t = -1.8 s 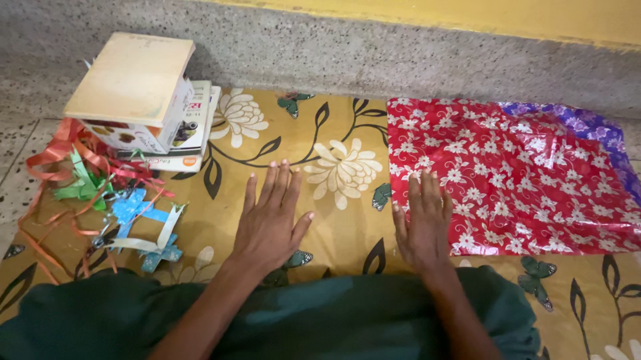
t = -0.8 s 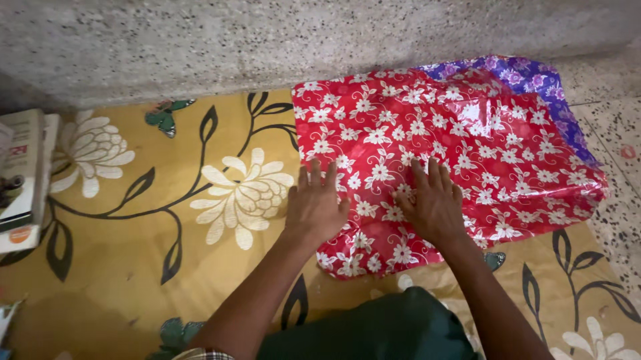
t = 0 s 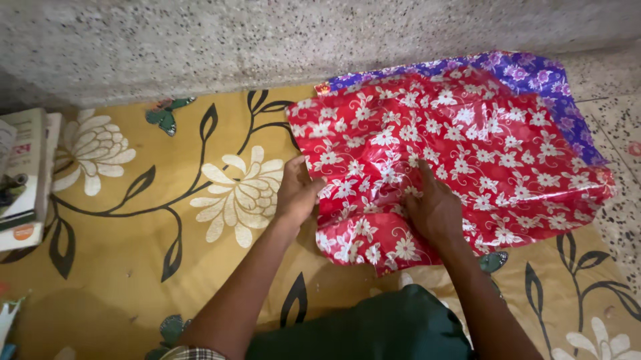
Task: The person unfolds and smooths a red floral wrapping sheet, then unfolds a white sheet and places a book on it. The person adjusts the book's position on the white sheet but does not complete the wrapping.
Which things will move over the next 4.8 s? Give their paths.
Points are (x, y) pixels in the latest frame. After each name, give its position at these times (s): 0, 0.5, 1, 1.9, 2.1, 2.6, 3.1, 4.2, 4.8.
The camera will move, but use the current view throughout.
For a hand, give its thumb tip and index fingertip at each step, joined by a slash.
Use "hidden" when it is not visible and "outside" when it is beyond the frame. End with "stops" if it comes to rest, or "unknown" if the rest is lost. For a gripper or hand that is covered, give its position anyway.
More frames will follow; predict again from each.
red floral wrapping sheet: (439, 168) (375, 203) (264, 254) (221, 248) (224, 254) (208, 240) (198, 238) (168, 246) (116, 281)
left hand: (325, 179)/(307, 157) (230, 179)/(214, 152) (101, 253)/(87, 205) (89, 276)/(66, 240) (156, 327)/(143, 262) (141, 325)/(132, 259) (149, 352)/(151, 277) (121, 319)/(124, 276) (218, 334)/(227, 307)
right hand: (406, 197)/(424, 159) (342, 231)/(344, 187) (247, 281)/(245, 235) (254, 291)/(257, 251) (252, 291)/(256, 250) (249, 288)/(253, 246) (257, 274)/(264, 235) (344, 254)/(347, 218) (213, 359)/(203, 328)

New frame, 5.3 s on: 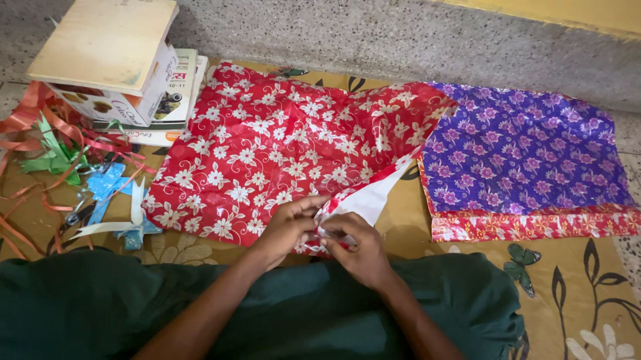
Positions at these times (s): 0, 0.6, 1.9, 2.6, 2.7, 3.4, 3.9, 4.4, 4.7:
red floral wrapping sheet: (288, 158) (290, 161) (293, 157) (277, 159) (276, 159) (273, 158) (277, 156) (287, 158) (303, 165)
left hand: (318, 221)/(331, 197) (313, 217)/(313, 196) (325, 236)/(334, 212) (325, 204)/(315, 175) (328, 214)/(314, 172) (292, 178)/(281, 159) (301, 210)/(299, 180) (304, 204)/(300, 175) (295, 227)/(288, 189)
right hand: (325, 242)/(325, 226) (337, 227)/(336, 212) (348, 218)/(351, 216) (297, 243)/(294, 230) (295, 249)/(292, 238) (291, 252)/(303, 227) (305, 240)/(308, 224) (369, 210)/(375, 202) (452, 210)/(457, 206)

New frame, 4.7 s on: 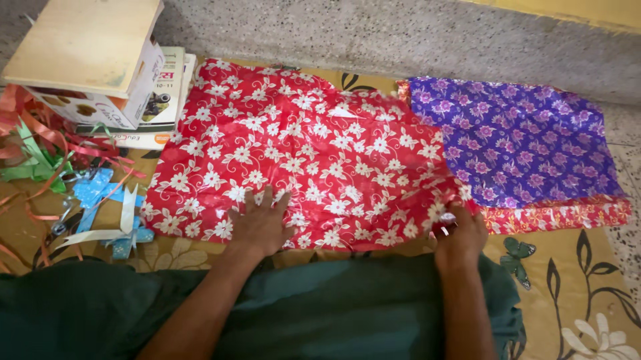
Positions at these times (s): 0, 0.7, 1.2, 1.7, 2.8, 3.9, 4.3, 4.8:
red floral wrapping sheet: (302, 165) (318, 171) (316, 166) (297, 165) (293, 166) (295, 160) stops
left hand: (295, 230)/(288, 190) (232, 184)/(220, 167) (189, 175)/(182, 173) (148, 160)/(141, 156) (264, 226)/(251, 180) (277, 222)/(267, 187) (284, 222)/(272, 186) (246, 204)/(225, 174)
right hand: (456, 208)/(461, 204) (425, 196)/(440, 177) (408, 220)/(420, 195) (399, 222)/(406, 191) (292, 218)/(299, 187) (333, 211)/(344, 186) (304, 233)/(310, 199) (315, 217)/(330, 190)

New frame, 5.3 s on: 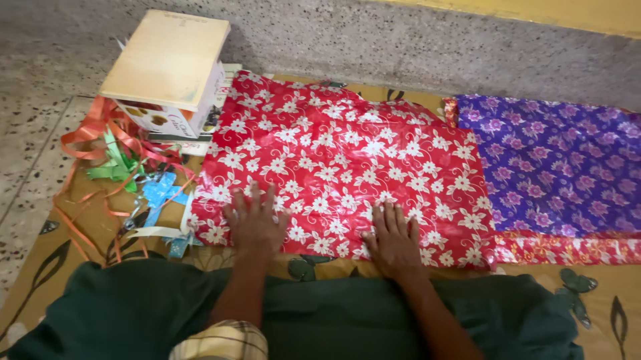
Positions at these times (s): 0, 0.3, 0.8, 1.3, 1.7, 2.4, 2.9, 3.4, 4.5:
red floral wrapping sheet: (343, 174) (343, 174) (337, 164) (343, 170) (336, 170) (331, 174) (328, 173) (334, 169) (340, 160)
left hand: (290, 209)/(271, 182) (320, 216)/(314, 184) (356, 192)/(350, 167) (359, 174)/(353, 157) (382, 151)/(378, 130) (346, 119)/(338, 101) (369, 107)/(367, 104) (367, 102)/(361, 97) (347, 149)/(340, 128)
right hand: (364, 230)/(378, 203) (359, 230)/(375, 203) (455, 176)/(459, 169) (392, 197)/(393, 168) (399, 201)/(396, 170) stops

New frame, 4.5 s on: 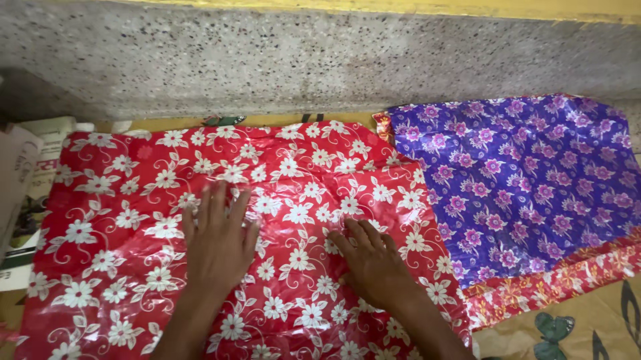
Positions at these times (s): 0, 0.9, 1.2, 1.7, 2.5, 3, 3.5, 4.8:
red floral wrapping sheet: (245, 250) (245, 250) (245, 250) (245, 250) (245, 250) (258, 251) (259, 252) (271, 255)
left hand: (259, 221)/(245, 191) (245, 239)/(227, 208) (243, 238)/(218, 208) (244, 238)/(219, 207) (247, 241)/(221, 206) (264, 237)/(243, 199) (216, 245)/(190, 209) (53, 288)/(38, 270)
right hand: (343, 283)/(333, 230) (295, 215)/(306, 179) (332, 194)/(352, 163) (281, 190)/(291, 155) (287, 216)/(306, 181) (299, 219)/(319, 183) stops

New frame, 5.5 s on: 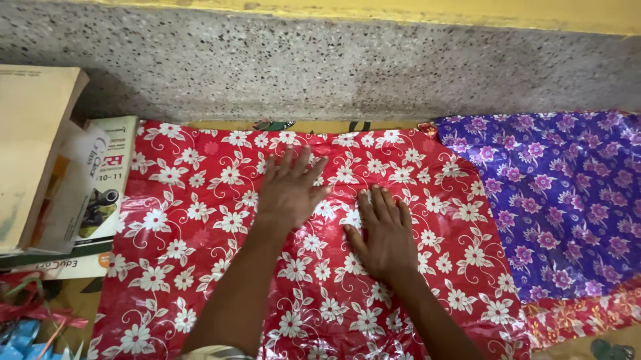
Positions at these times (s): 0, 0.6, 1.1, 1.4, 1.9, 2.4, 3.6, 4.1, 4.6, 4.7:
red floral wrapping sheet: (309, 242) (309, 242) (309, 242) (309, 242) (309, 242) (309, 242) (331, 261) (313, 263) (313, 263) (311, 258)
left hand: (329, 188)/(323, 156) (231, 166)/(218, 135) (241, 190)/(214, 155) (299, 277)/(279, 236) (204, 288)/(177, 255) (255, 294)/(230, 254) (207, 343)/(164, 309) outside/(261, 323) stops
right hand: (347, 223)/(365, 189) (348, 224)/(364, 188) (348, 223)/(365, 188) (349, 219)/(365, 185) (350, 219)/(364, 183) (330, 258)/(342, 215) (307, 356)/(314, 304) outside/(338, 320) (458, 294)/(467, 262) (477, 278)/(499, 257)

